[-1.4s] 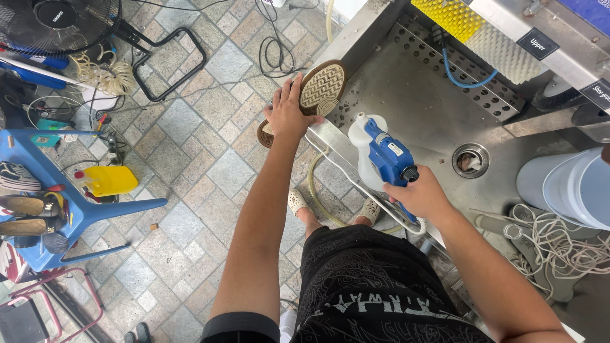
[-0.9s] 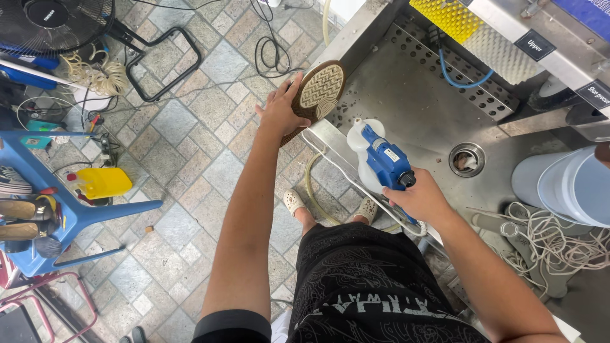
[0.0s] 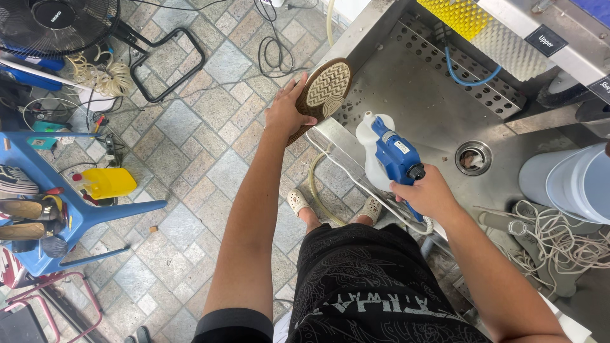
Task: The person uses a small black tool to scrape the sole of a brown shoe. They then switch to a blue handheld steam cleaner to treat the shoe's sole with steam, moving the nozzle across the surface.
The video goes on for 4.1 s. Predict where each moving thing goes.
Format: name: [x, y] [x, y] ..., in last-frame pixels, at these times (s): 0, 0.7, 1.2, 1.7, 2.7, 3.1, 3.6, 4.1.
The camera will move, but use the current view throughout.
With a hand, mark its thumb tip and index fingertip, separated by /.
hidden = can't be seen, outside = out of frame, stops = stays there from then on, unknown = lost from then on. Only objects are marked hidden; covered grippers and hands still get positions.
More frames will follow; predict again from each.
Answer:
blue handheld steam cleaner: [394, 157] [386, 156] [381, 159] [388, 155] [377, 159] stops
left hand: [315, 129]/[306, 74] [316, 128]/[304, 75] [316, 128]/[303, 76] [316, 128]/[304, 77] [316, 128]/[304, 77] [315, 129]/[304, 77] [317, 128]/[298, 75] [315, 126]/[283, 88]
right hand: [393, 187]/[398, 188] [390, 186]/[393, 177] [386, 188]/[389, 175] [389, 184]/[393, 177] [382, 186]/[384, 174] stops

